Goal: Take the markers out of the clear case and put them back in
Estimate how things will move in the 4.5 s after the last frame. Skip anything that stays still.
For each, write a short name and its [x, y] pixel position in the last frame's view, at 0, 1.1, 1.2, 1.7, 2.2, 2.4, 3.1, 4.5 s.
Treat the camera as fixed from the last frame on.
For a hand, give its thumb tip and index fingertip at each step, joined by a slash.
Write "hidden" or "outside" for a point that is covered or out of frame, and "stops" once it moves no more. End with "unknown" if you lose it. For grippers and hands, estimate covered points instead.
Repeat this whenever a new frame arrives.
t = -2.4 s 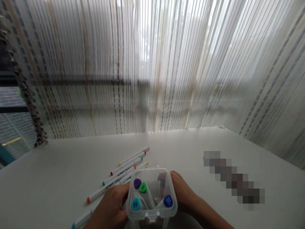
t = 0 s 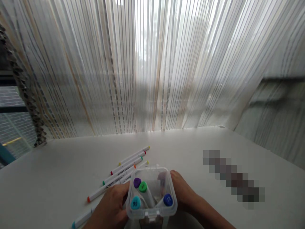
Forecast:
left hand: [142, 199]/[143, 203] [143, 199]/[140, 207] stops

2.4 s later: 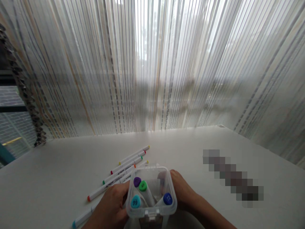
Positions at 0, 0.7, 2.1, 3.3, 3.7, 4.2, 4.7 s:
clear plastic marker case: [151, 197] [151, 197] [151, 197] [145, 198] [142, 195] stops
white marker with dark cap: hidden hidden [90, 176] [136, 183] stops

